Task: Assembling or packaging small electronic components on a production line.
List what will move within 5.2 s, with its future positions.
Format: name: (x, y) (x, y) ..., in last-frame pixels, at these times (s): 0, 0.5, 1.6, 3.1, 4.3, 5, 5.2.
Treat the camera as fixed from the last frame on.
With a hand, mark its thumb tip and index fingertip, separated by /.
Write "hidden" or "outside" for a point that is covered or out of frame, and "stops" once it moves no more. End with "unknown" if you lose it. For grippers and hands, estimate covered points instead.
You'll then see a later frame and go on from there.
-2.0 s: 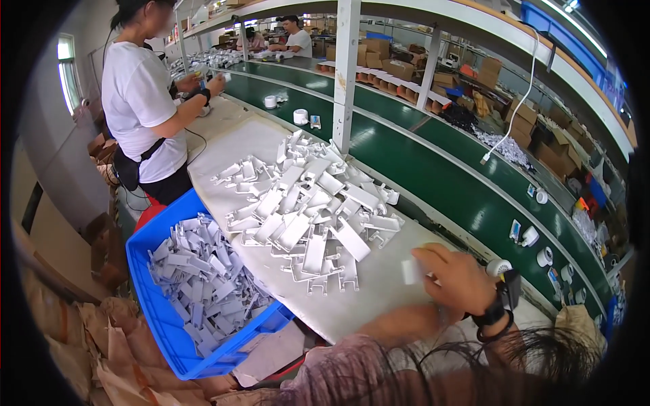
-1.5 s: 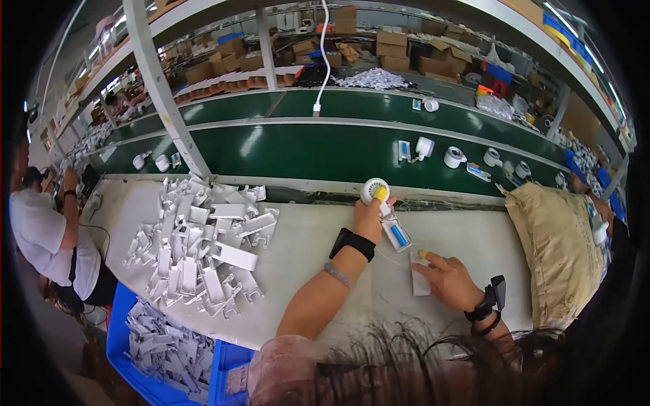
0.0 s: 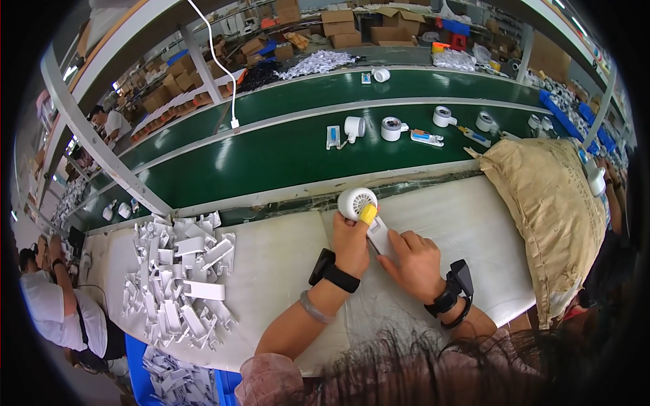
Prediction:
white handheld fan: (366, 215) (387, 206) (287, 166) (186, 156) stops
white plastic handle cover: (381, 239) (401, 234) (298, 186) (184, 166) stops
white fan with open battery handle: (346, 131) (346, 131) (346, 131) (371, 256) (377, 218) (344, 205) (344, 203)
left hand: (367, 210)/(359, 201) (375, 219)/(363, 194) (281, 178)/(282, 172) (397, 243)/(388, 255) (355, 220)/(360, 207) (353, 225)/(356, 211) (355, 228)/(359, 211)
right hand: (384, 258)/(393, 232) (395, 245)/(383, 249) (380, 268)/(380, 278) (406, 237)/(403, 216) (377, 227)/(378, 216) (373, 225)/(371, 218) (372, 228)/(371, 221)

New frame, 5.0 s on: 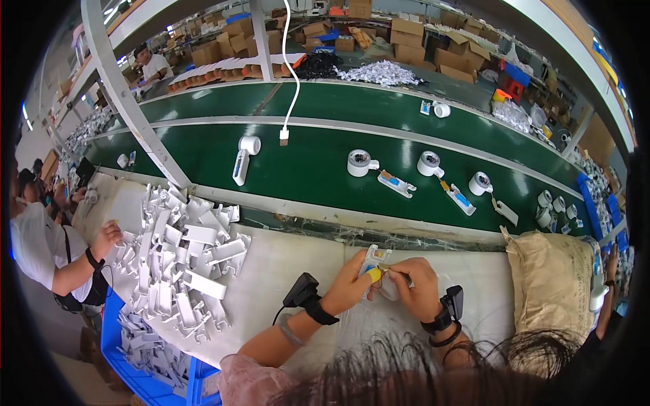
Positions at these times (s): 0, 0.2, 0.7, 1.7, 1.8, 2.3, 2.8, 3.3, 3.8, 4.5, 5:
white fan with open battery handle: (382, 272) (383, 272) (385, 276) (385, 277) (386, 278) (389, 278) (390, 278) (386, 280) (387, 282) (329, 247) (245, 174)
white fan with open battery handle: (376, 172) (376, 172) (376, 172) (376, 172) (376, 172) (376, 172) (376, 172) (376, 172) (376, 172) (376, 172) (294, 153)
left hand: (374, 269)/(381, 256) (375, 274)/(384, 258) (373, 280)/(387, 264) (376, 282)/(385, 269) (372, 282)/(387, 267) (383, 282)/(388, 263) (381, 279)/(388, 264) (383, 281)/(386, 264) (381, 282)/(387, 266) (341, 210)/(350, 208) (294, 191)/(275, 178)
right hand: (392, 276)/(394, 271) (391, 279)/(393, 273) (391, 280)/(393, 276) (393, 281)/(393, 277) (394, 281)/(393, 277) (394, 279)/(395, 275) (392, 281)/(393, 277) (391, 280)/(392, 275) (394, 281)/(394, 278) (381, 230)/(384, 221) (323, 182)/(327, 164)

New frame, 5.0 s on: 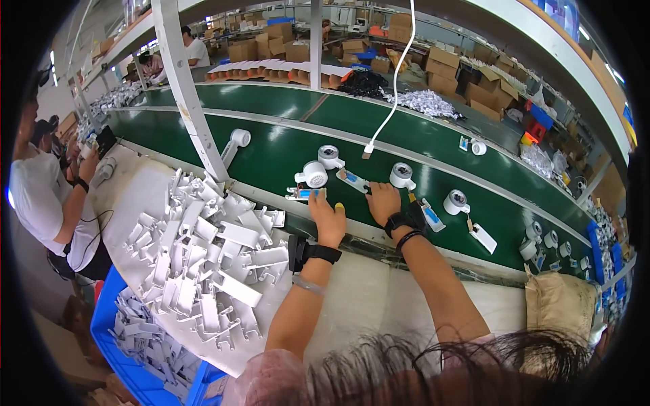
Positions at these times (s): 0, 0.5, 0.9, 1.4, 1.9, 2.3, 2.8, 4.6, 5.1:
white fan with open battery handle: (340, 168) (329, 170) (386, 225) (451, 264) (453, 265) (463, 269) (458, 258) (467, 259) (457, 234)
white fan with open battery handle: (411, 191) (411, 191) (411, 191) (411, 191) (411, 191) (411, 191) (411, 191) (411, 191) (322, 170)
left hand: (336, 206)/(318, 191) (344, 213)/(336, 195) (394, 246)/(399, 234) (420, 263)/(419, 231) (407, 248)/(417, 228) (414, 257)/(425, 243) (420, 258)/(425, 247) (425, 262)/(432, 250) (346, 183)/(331, 178)
right hand: (363, 202)/(369, 185) (350, 197)/(353, 185) (418, 236)/(410, 228) (418, 279)/(413, 272) (430, 267)/(426, 261) (425, 285)/(425, 284) (435, 263)/(439, 259) (434, 267)/(439, 264) (445, 222)/(448, 221)

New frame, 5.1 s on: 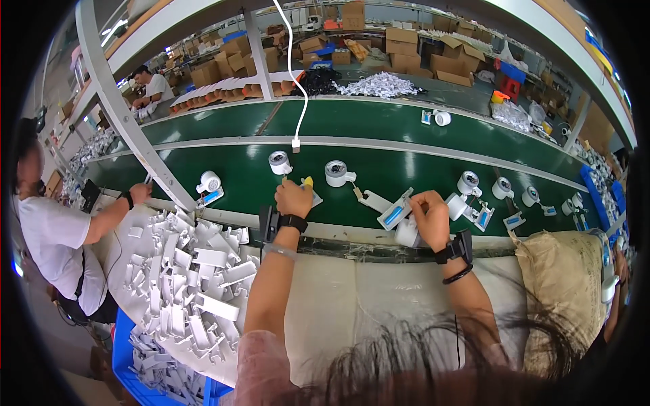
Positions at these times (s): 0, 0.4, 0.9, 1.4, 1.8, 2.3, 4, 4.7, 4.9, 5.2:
white fan with open battery handle: (403, 220) (326, 173) stops
white fan with open battery handle: (289, 177) (290, 172) (392, 267) (385, 256) (383, 242) (378, 241) (381, 244) (328, 196) (267, 169) (267, 169)
white fan with open battery handle: (355, 187) (355, 187) (355, 187) (355, 187) (355, 187) (355, 187) (355, 187) (272, 177) (265, 177) (293, 211)
left hand: (307, 186)/(293, 183) (304, 190)/(294, 178) (366, 268)/(377, 263) (364, 247)/(371, 225) (376, 241)/(383, 234) (375, 245)/(384, 232) (378, 252)/(383, 237) (292, 197)/(280, 188) (265, 190)/(254, 186) (304, 195)/(310, 183)
right hand: (410, 206)/(413, 203) (391, 233)/(390, 219) (382, 260)/(375, 241) (390, 269)/(386, 264) (398, 245)/(401, 239) (393, 249)/(394, 246) (391, 252)/(393, 250) (332, 192)/(335, 185) (331, 213)/(332, 193) (349, 238)/(350, 209)

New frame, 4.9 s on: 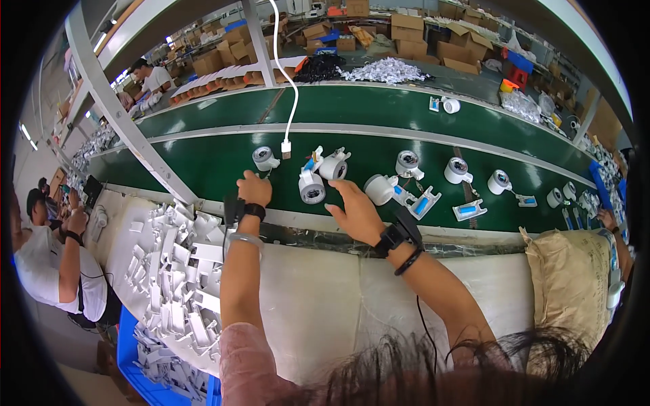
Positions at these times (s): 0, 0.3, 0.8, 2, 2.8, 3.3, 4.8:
white fan with open battery handle: (262, 167) (286, 209) (376, 268) (373, 254) (372, 255) (373, 255) (379, 259)
left hand: (263, 180)/(251, 176) (301, 189)/(308, 174) (369, 239)/(377, 218) (375, 251)/(381, 229) (375, 256)/(383, 228) (378, 256)/(382, 225) (384, 258)/(388, 236)
right hand: (332, 206)/(333, 183) (351, 234)/(352, 202) (388, 251)/(380, 251) (393, 247)/(393, 246) (393, 249)/(394, 248) (396, 245)/(396, 246) (396, 250)/(396, 245)

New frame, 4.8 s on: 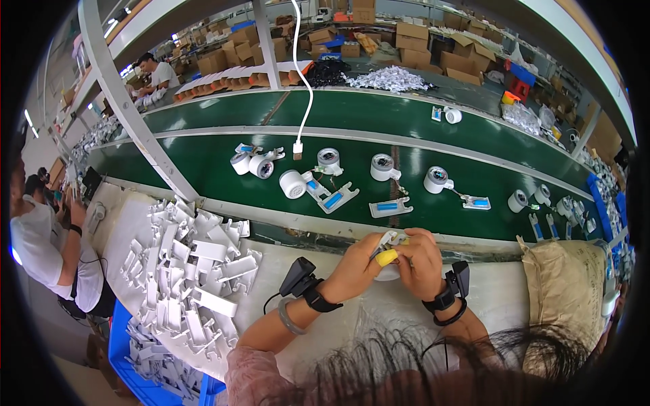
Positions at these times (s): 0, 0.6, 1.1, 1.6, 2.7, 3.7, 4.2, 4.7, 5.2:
white fan with open battery handle: (388, 254) (384, 255) (381, 204) (373, 209) stops
white fan with open battery handle: (304, 187) (304, 187) (280, 182) (289, 178) (384, 263) (357, 255) (359, 247) (356, 251) (356, 253)
left hand: (385, 260)/(391, 240) (380, 253)/(386, 237) (296, 189)/(291, 175) (284, 167)/(286, 163) (367, 242)/(372, 232) (346, 239)/(351, 226) (352, 251)/(358, 233) (356, 258)/(360, 235) (356, 261)/(360, 239)
right hand: (398, 253)/(398, 248) (390, 251)/(395, 246) (391, 220)/(392, 200) (377, 239)/(374, 232) (381, 234)/(379, 234) (376, 256)/(368, 251) (379, 244)/(384, 238) (369, 253)/(370, 249) (371, 254)/(372, 251)

